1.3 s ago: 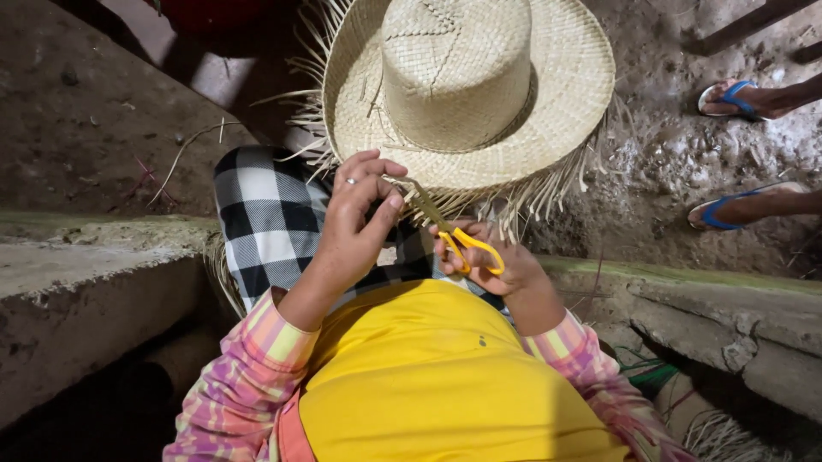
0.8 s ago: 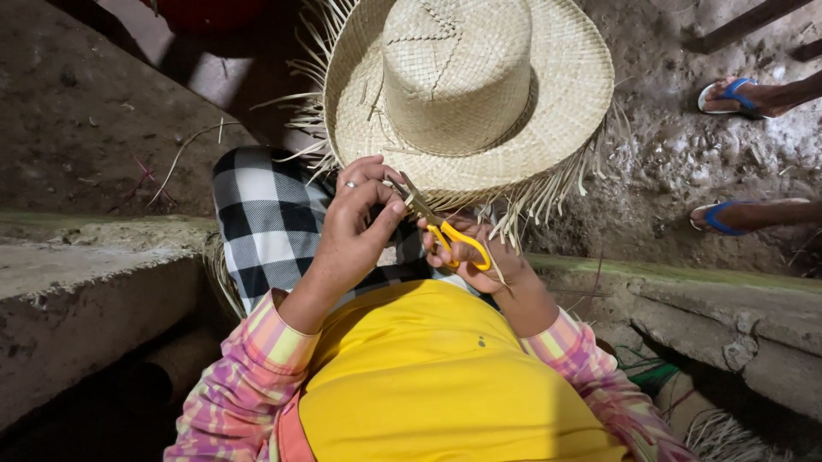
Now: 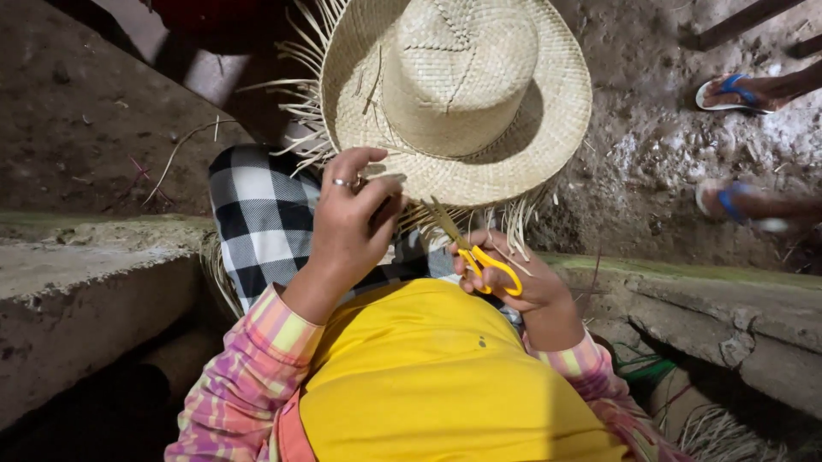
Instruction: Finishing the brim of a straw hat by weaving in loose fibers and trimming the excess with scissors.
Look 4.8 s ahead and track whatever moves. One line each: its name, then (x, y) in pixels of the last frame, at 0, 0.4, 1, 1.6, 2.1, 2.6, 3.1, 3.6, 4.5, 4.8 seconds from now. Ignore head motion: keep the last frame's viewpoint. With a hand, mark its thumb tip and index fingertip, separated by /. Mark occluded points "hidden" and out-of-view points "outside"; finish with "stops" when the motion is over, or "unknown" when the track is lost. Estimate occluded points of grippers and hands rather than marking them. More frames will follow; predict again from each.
woven straw hat: (455, 87) (455, 87) (462, 91) (475, 93) (472, 94) (464, 91) (450, 88) (427, 86) (425, 83) (428, 76)
yellow-handled scissors: (470, 250) (478, 254) (465, 248) (446, 235) (443, 231) (476, 307) (476, 190) (440, 185) (426, 205) (451, 198)
left hand: (399, 193)/(398, 188) (425, 208)/(408, 205) (409, 195)/(407, 207) (409, 201)/(406, 215) (409, 199)/(405, 209) (378, 167)/(379, 171) (364, 181)/(368, 167) (375, 186)/(372, 181) (354, 170)/(351, 172) (369, 183)/(366, 187)
right hand: (481, 277)/(464, 242) (489, 279)/(475, 243) (475, 274)/(458, 239) (461, 269)/(429, 232) (456, 263)/(426, 228) (453, 327)/(451, 270) (462, 211)/(482, 181) (431, 206)/(443, 176) (415, 237)/(420, 191) (430, 219)/(447, 173)

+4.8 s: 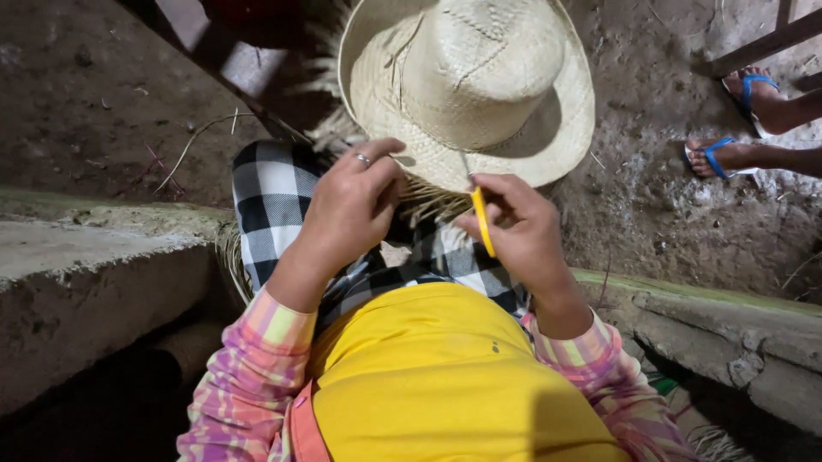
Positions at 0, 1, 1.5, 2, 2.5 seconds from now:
woven straw hat: (466, 82) (516, 49) (518, 53) (532, 63) (527, 63)
yellow-handled scissors: (478, 203) (482, 228) (484, 222) (473, 216) (470, 212)
left hand: (400, 182)/(397, 186) (424, 168)/(420, 170) (428, 180)/(423, 180) (431, 193)/(427, 191) (432, 185)/(426, 192)
right hand: (455, 222)/(476, 179) (495, 265)/(467, 218) (507, 250)/(468, 213) (490, 246)/(453, 214) (502, 241)/(476, 232)

